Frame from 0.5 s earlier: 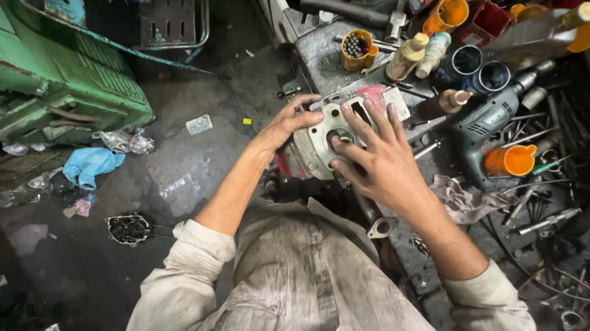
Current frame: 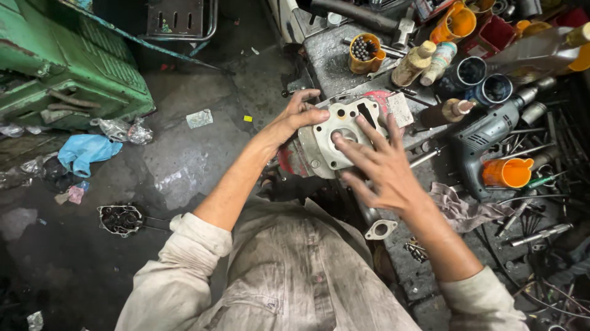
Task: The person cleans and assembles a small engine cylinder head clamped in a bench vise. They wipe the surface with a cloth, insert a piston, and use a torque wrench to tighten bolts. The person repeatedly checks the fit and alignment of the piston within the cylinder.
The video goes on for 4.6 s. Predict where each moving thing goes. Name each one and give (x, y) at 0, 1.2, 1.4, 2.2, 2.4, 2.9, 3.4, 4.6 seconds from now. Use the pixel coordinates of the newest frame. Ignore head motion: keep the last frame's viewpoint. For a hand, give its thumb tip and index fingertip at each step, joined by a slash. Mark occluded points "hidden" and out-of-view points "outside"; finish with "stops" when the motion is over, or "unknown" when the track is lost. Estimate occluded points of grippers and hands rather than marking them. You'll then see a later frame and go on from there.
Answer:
left hand: (323, 115)/(322, 96) (324, 114)/(327, 108) (324, 116)/(328, 106) (323, 113)/(326, 102) (324, 113)/(327, 103) (323, 112)/(325, 101) (325, 111)/(326, 101) (333, 116)/(337, 103)
right hand: (355, 177)/(349, 141) (375, 166)/(377, 137) (370, 177)/(365, 131) (355, 187)/(342, 142) (363, 192)/(358, 142) (347, 182)/(350, 130) (359, 178)/(354, 135) (364, 181)/(363, 141)

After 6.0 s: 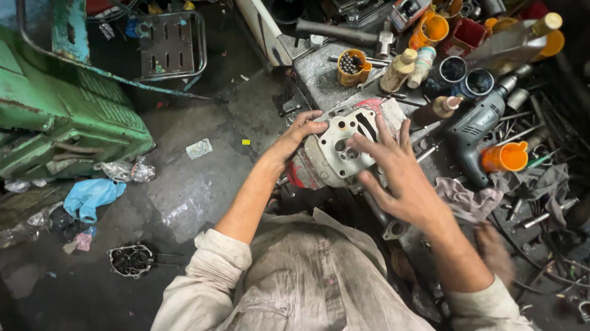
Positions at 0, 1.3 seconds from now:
left hand: (322, 125)/(325, 114) (308, 126)/(316, 121)
right hand: (357, 174)/(352, 139) (418, 148)/(420, 143)

